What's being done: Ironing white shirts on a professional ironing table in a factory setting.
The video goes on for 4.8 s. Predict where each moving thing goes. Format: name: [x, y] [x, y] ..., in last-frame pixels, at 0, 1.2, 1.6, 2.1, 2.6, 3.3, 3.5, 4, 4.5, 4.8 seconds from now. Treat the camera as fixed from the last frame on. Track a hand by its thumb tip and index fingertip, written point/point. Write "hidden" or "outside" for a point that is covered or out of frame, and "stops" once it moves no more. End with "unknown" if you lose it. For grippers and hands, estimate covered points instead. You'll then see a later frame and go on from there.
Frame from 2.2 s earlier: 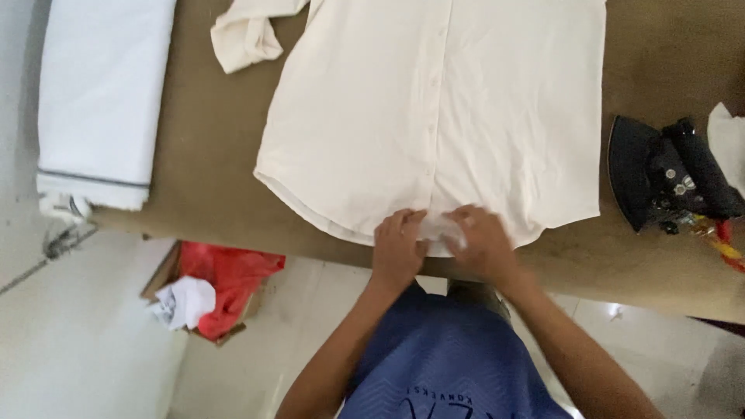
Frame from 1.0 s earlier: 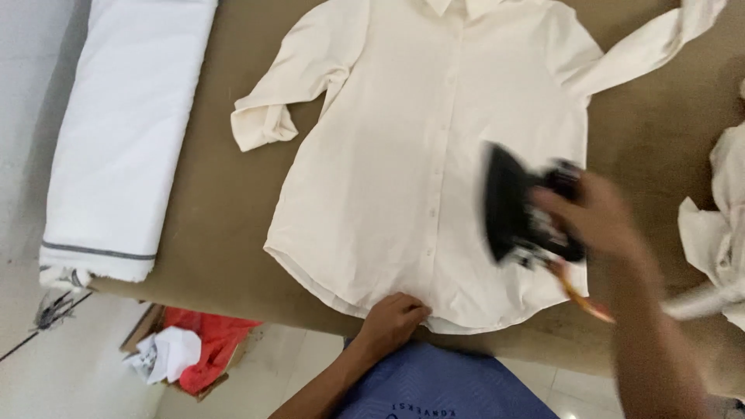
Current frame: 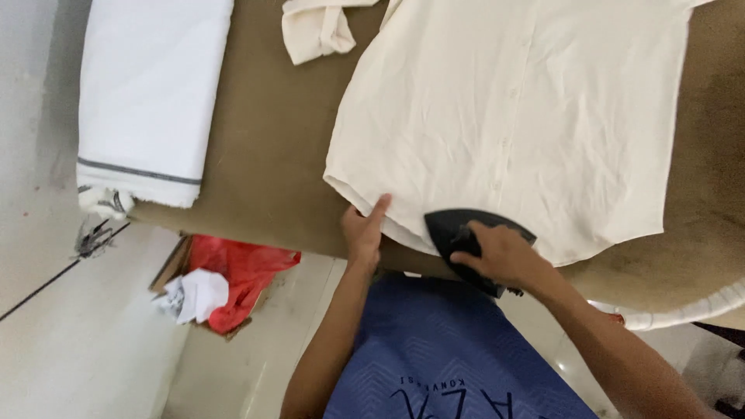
cream button-up shirt: [518, 76] [514, 56] [493, 36] [522, 52] [521, 26] [524, 69] stops
black steam iron: [477, 248] [395, 216] [362, 196] [361, 215] [415, 44] [422, 96] [426, 104] [446, 132] [433, 161] [528, 88]
left hand: [388, 194]/[380, 199] [315, 153]/[312, 150] [301, 136]/[298, 129] outside [343, 130]/[336, 123] [293, 172]/[290, 175] [323, 157]/[303, 140] [392, 149]/[387, 132] [428, 180]/[425, 170] [569, 245]/[570, 222]
right hand: [448, 254]/[473, 237] [354, 207]/[378, 199] [314, 188]/[341, 184] [313, 227]/[336, 217] outside/[399, 13] [390, 58]/[410, 57] [406, 63]/[428, 76] [438, 72]/[457, 83] [431, 103]/[441, 114] [538, 45]/[555, 57]

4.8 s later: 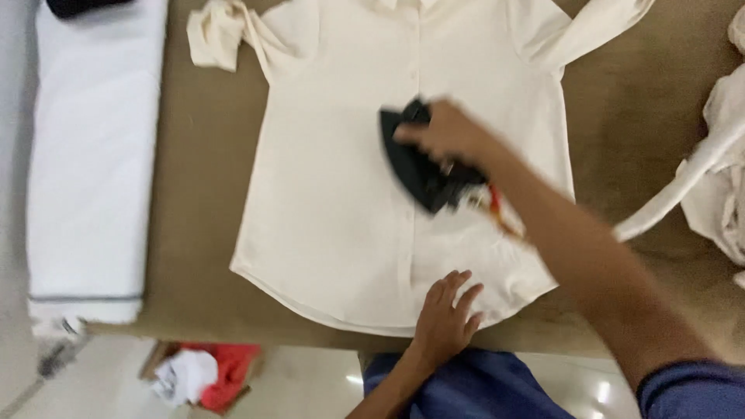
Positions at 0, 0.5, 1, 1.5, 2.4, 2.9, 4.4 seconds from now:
cream button-up shirt: [413, 145] [413, 145] [413, 145] [413, 145] [393, 295] [349, 335] outside
black steam iron: [428, 157] [470, 275] [506, 159] [546, 285] [693, 191] stops
left hand: [476, 312]/[474, 288] [433, 329]/[427, 310] [418, 339]/[417, 326] [337, 279]/[327, 278] [248, 385]/[234, 378] [279, 262]/[272, 244] outside
right hand: [400, 136]/[420, 143] [443, 285]/[456, 271] [490, 156]/[518, 157] [567, 292]/[568, 278] outside/[522, 407] [467, 331]/[483, 312] outside

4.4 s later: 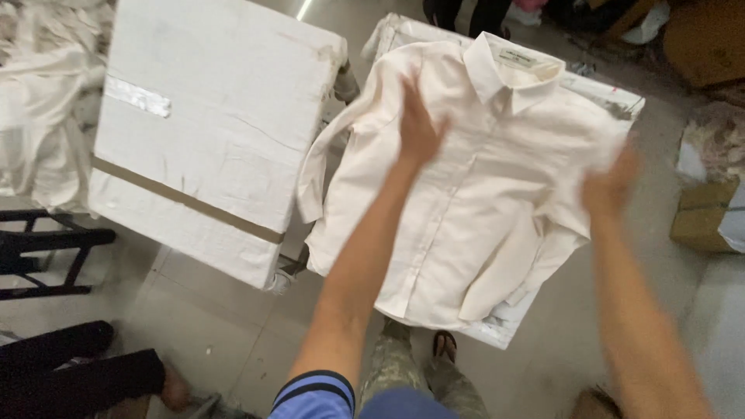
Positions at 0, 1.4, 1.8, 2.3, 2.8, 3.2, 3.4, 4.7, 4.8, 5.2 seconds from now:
cream button-up shirt: [460, 192] outside hidden hidden hidden hidden hidden hidden hidden hidden
left hand: [442, 114]/[407, 85] outside outside outside outside outside outside outside outside outside
right hand: [589, 174]/[620, 148] outside outside outside outside outside outside outside outside outside

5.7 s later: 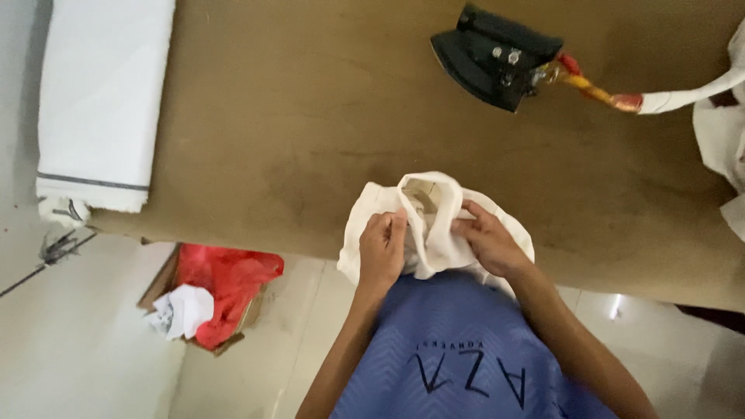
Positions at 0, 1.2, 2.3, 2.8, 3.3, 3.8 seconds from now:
cream button-up shirt: [431, 230] [430, 237] [418, 236] [409, 270] [455, 341] [296, 391]
left hand: [408, 214]/[406, 225] [405, 201]/[395, 197] [435, 258]/[425, 255] [430, 271]/[445, 284] [387, 364]/[393, 361] outside/[63, 407]
right hand: [455, 226]/[455, 196] [456, 197]/[468, 187] [485, 212]/[470, 217] [467, 284]/[483, 260] [522, 337]/[529, 307] [583, 366]/[581, 355]

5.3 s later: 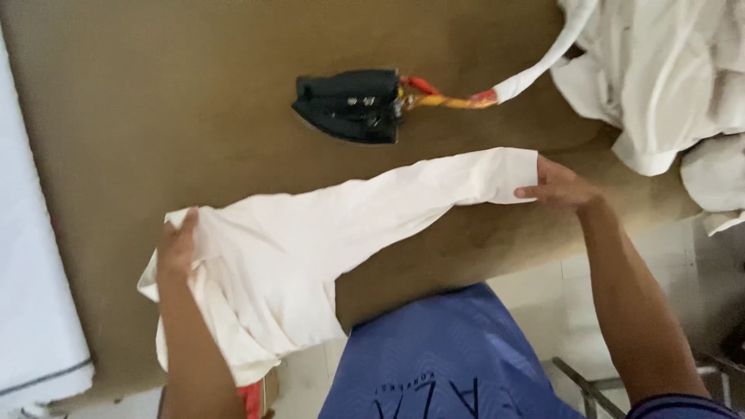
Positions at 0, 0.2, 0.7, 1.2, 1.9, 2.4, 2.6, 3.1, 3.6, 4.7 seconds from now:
black steam iron: [352, 107] [352, 107] [352, 107] [352, 107] [339, 108] [471, 156] [562, 170] [440, 229] [435, 180] [443, 190]
left hand: [189, 211]/[173, 228] [185, 213]/[176, 225] [186, 213]/[173, 226] [422, 203]/[402, 174] [434, 233]/[417, 210] [419, 246]/[415, 226] [385, 258]/[393, 235] [336, 285]/[345, 246] [228, 226]/[201, 229] [201, 303]/[190, 299]
right hand: [518, 193]/[521, 161] [540, 169]/[554, 165] [535, 176]/[537, 149] [546, 142]/[559, 153] [354, 101]/[366, 70] [459, 140]/[479, 135] [543, 140]/[563, 141] [414, 264]/[424, 236] [395, 161]/[416, 152] [403, 173]/[435, 169]

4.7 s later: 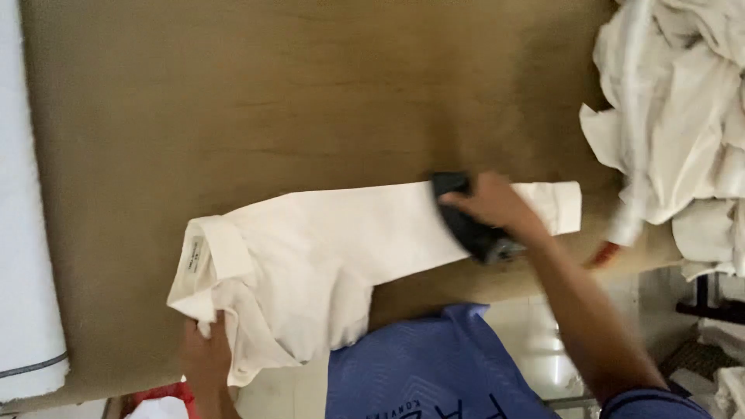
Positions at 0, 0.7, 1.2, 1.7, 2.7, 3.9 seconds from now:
black steam iron: [471, 218] [513, 97] [501, 81] [501, 81] [501, 81] [502, 53]
cream button-up shirt: [297, 279] [529, 240] [487, 277] [594, 301] [484, 256] [465, 246]
left hand: [218, 310]/[199, 303] [510, 240]/[515, 229] [494, 389]/[465, 355] [230, 372]/[236, 352] [420, 206]/[401, 202] [399, 181]/[390, 186]
right hand: [445, 199]/[471, 198] [526, 79]/[554, 62] [602, 274]/[616, 245] [693, 248]/[684, 200] [465, 170]/[464, 181] [497, 27]/[510, 15]

